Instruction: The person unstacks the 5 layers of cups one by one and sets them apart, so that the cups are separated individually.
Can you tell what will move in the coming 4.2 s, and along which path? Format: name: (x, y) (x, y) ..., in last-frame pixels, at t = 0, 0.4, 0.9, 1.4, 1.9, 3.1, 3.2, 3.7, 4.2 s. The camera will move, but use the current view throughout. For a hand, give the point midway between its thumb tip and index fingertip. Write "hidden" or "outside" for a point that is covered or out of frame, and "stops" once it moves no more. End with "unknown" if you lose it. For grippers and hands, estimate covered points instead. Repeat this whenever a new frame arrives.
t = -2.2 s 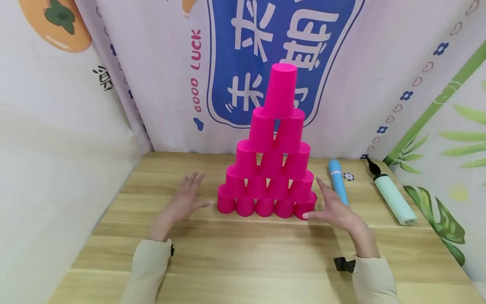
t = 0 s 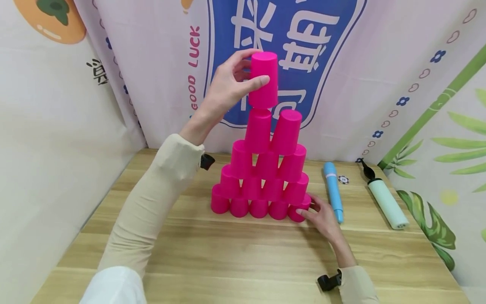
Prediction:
pink plastic cup: (264, 80) (228, 78) (205, 112) (195, 144) (190, 156) (207, 158) stops
left hand: (255, 68) (220, 69) (195, 103) (185, 137) (179, 150) (193, 111) (209, 106) (247, 115) (252, 120)

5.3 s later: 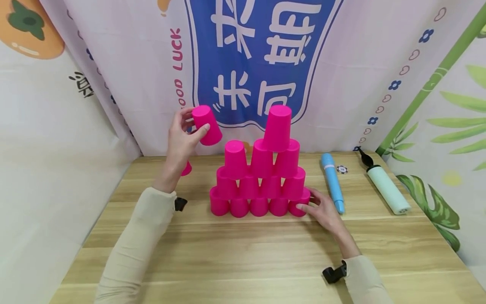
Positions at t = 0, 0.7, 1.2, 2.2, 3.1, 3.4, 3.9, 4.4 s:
pink plastic cup: (207, 125) (200, 148) (202, 154) (199, 159) stops
left hand: (195, 117) (192, 141) (193, 148) (190, 154) (188, 135) (215, 105) (265, 113) (269, 120)

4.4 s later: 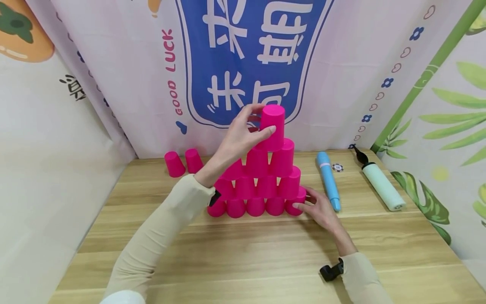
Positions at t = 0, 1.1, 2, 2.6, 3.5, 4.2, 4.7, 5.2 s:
pink plastic cup: (272, 127) (241, 113) (198, 117) (182, 142) (179, 171) stops
left hand: (263, 119) (230, 105) (186, 110) (172, 136) (169, 167) (170, 167) (170, 169) (191, 139)

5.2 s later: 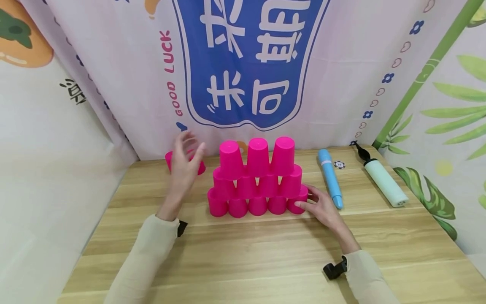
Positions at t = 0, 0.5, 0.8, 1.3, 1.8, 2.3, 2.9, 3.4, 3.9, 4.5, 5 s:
pink plastic cup: (231, 160) (231, 160) (231, 159) (224, 156) (205, 152) (182, 150) (161, 163) (154, 173) (158, 180) (162, 184) (163, 184)
left hand: (191, 139) (224, 145) (224, 153) (216, 149) (196, 145) (174, 145) (152, 155) (143, 165) (148, 173) (152, 178) (153, 178)

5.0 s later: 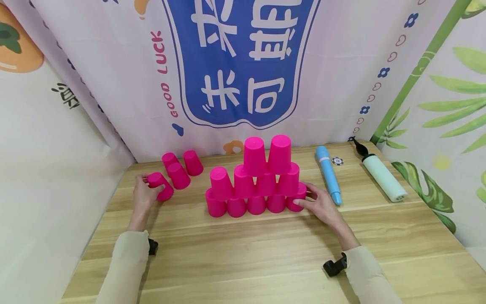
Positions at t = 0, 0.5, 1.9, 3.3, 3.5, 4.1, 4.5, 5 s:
pink plastic cup: (254, 156) (254, 156) (255, 156) (219, 146) (214, 146) (180, 147) (175, 158) (176, 179)
left hand: (149, 180) (149, 179) (246, 150) (211, 142) (206, 141) (172, 143) (168, 155) (167, 174)

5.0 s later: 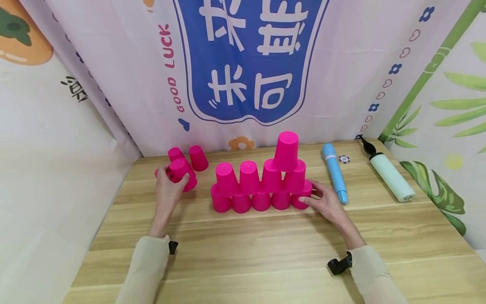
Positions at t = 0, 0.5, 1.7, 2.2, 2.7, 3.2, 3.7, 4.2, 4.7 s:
pink plastic cup: (182, 174) (181, 182) (177, 183) stops
pink plastic cup: (286, 151) (286, 151) (286, 151) (286, 151) (286, 151) (286, 151) (286, 152) (275, 148) (241, 140)
left hand: (173, 170) (172, 176) (167, 177) (161, 180) (235, 144) (278, 143) (281, 145) (269, 143) (234, 134)

